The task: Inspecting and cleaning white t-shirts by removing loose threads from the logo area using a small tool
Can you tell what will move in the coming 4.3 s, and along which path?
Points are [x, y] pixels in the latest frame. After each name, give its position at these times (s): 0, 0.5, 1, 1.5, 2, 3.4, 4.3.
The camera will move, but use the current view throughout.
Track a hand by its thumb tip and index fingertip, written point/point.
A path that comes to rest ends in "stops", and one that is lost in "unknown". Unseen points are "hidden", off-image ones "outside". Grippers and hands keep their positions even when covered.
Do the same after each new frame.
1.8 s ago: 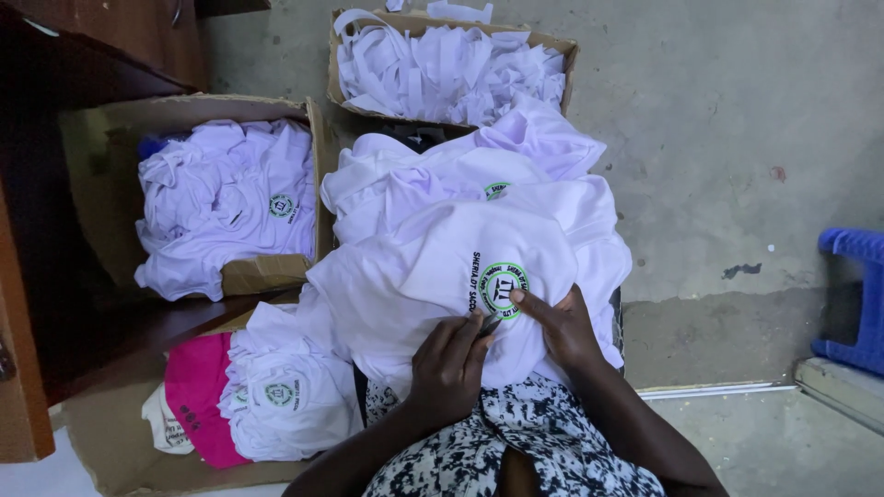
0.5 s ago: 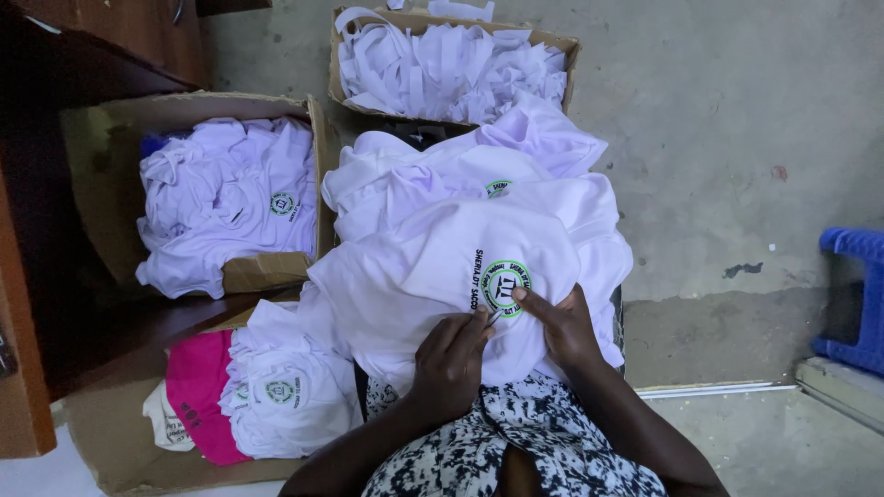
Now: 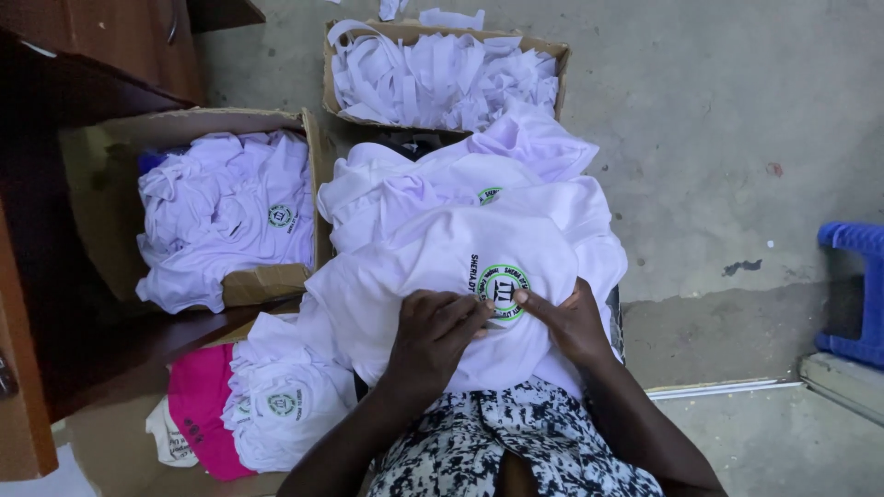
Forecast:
left hand: [480, 328]/[490, 302] [482, 315]/[498, 302] [482, 314]/[499, 295] [485, 313]/[497, 301] [487, 310]/[502, 300] [486, 308]/[497, 308] [408, 277]/[402, 230]
right hand: [514, 291]/[520, 280] [506, 288]/[510, 279] [503, 283]/[510, 282] [508, 283]/[511, 278] [511, 284]/[515, 275] [506, 294]/[514, 286] [539, 293]/[503, 274]

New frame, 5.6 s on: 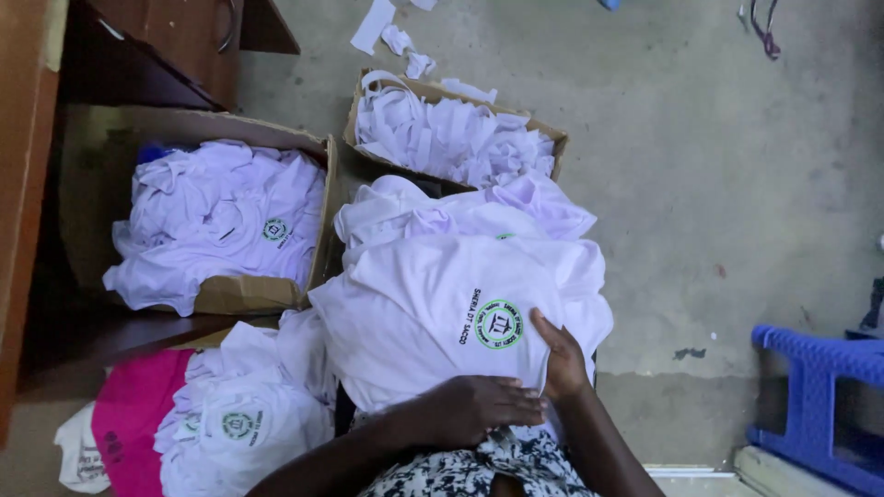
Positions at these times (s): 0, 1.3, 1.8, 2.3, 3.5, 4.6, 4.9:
white t-shirt with green logo: [459, 315] hidden [510, 416] [483, 388] hidden hidden hidden
white t-shirt with green logo: [228, 242] [372, 214] [352, 232] [338, 249] [438, 294] [451, 290] [451, 290]
small thread snips: hidden hidden hidden [302, 329] [471, 330] [462, 324] [460, 326]
left hand: [512, 417]/[543, 419] [410, 251]/[410, 249] [353, 237]/[354, 228] [338, 305]/[365, 314] [467, 342]/[469, 308] [452, 337]/[468, 316] [451, 338]/[470, 316]

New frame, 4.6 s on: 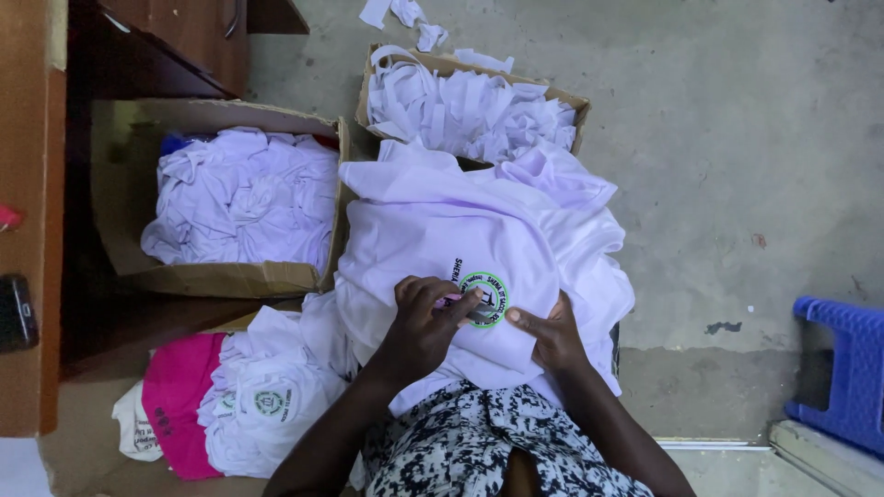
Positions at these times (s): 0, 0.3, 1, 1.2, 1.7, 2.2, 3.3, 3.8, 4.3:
left hand: [463, 317]/[479, 295] [462, 318]/[481, 295] [473, 311]/[487, 294] [475, 312]/[487, 296] [467, 310]/[481, 283] [483, 317]/[493, 285] [484, 315]/[496, 286] [479, 305]/[493, 285] [482, 303]/[496, 286]

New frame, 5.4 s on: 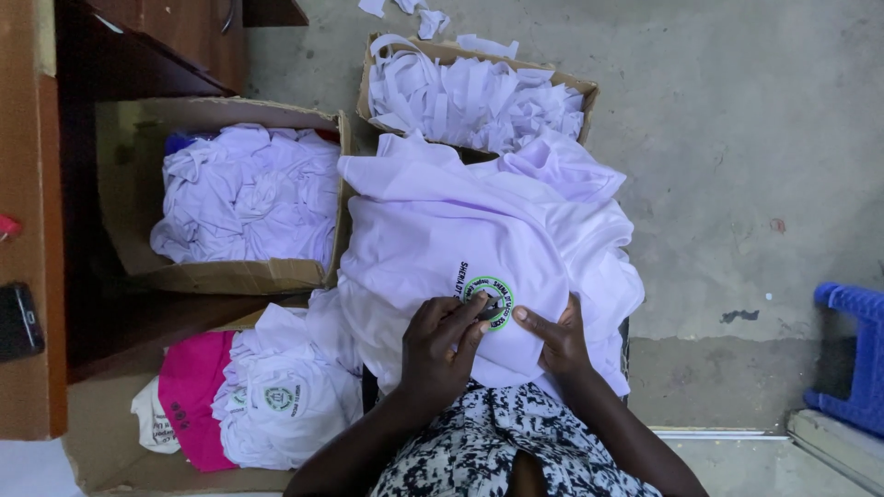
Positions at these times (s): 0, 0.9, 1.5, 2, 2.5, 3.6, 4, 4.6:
small thread snips: [483, 312] [485, 307] [483, 310] [468, 292] [479, 296] stops
left hand: [482, 323]/[482, 292] [486, 314]/[491, 293] [485, 314]/[491, 294] [463, 302]/[471, 278] [484, 306]/[477, 279] [485, 299]/[481, 282] [481, 299]/[481, 281] [477, 299]/[482, 285]
right hand: [513, 310]/[513, 279] [502, 308]/[521, 283] [502, 310]/[517, 278] [502, 305]/[513, 264] [508, 305]/[517, 265] [510, 309]/[517, 267] [508, 311]/[515, 264] [520, 306]/[526, 266]

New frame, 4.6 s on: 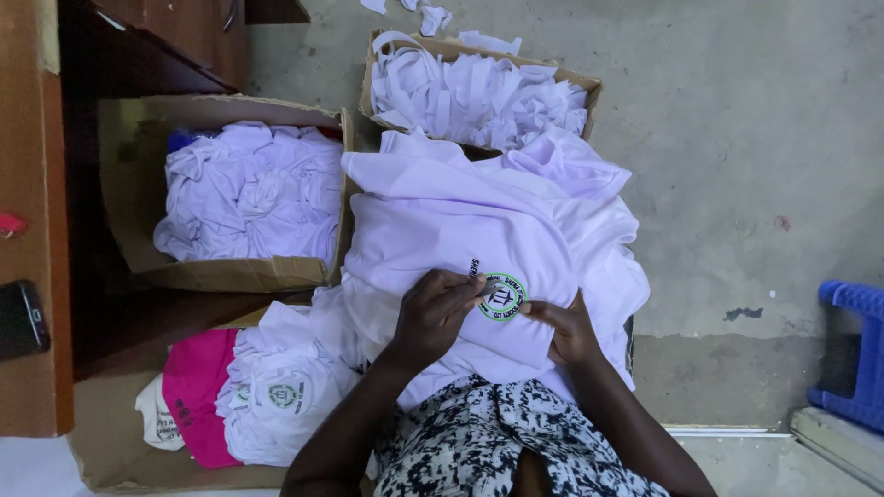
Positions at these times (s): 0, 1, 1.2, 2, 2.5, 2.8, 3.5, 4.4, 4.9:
small thread snips: [485, 293] [484, 284] [487, 281] [476, 271] [472, 327] [477, 324] [477, 320] [473, 308] [480, 332]
left hand: [481, 296]/[485, 282] [478, 290]/[486, 277] [480, 288]/[488, 275] [477, 277]/[476, 252] [466, 334]/[467, 310] [471, 331]/[470, 307] [473, 325]/[479, 310] [471, 316]/[477, 302] [477, 341]/[473, 316]
right hand: [523, 303]/[530, 263] [507, 305]/[519, 260] [506, 305]/[517, 261] [496, 316]/[515, 263] [526, 293]/[515, 278] [535, 305]/[529, 287] [525, 283]/[524, 272] [538, 291]/[531, 280] [527, 288]/[512, 268]

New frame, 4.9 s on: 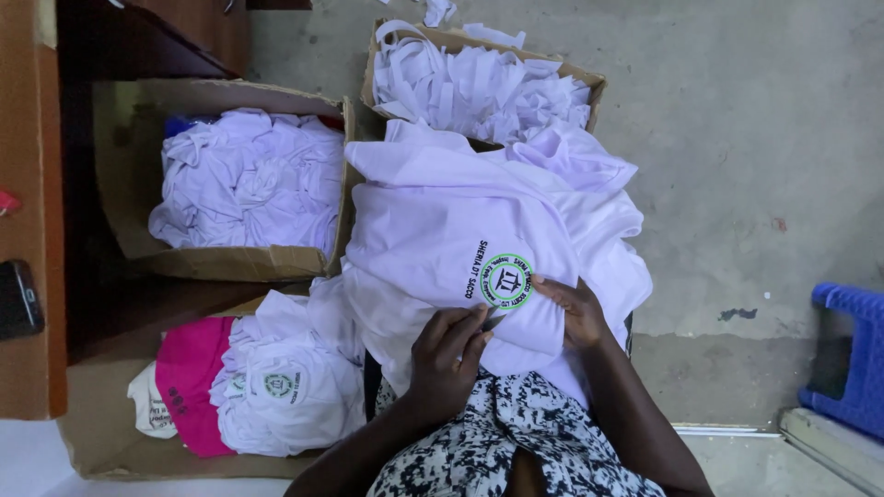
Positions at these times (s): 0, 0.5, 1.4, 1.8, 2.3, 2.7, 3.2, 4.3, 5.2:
right hand: [535, 279]/[519, 259] [541, 289]/[533, 273] [538, 282]/[527, 265] [540, 306]/[537, 284] [543, 304]/[536, 285] [548, 313]/[539, 285] [539, 309]/[538, 287] [545, 304]/[541, 285] [548, 296]/[543, 282]

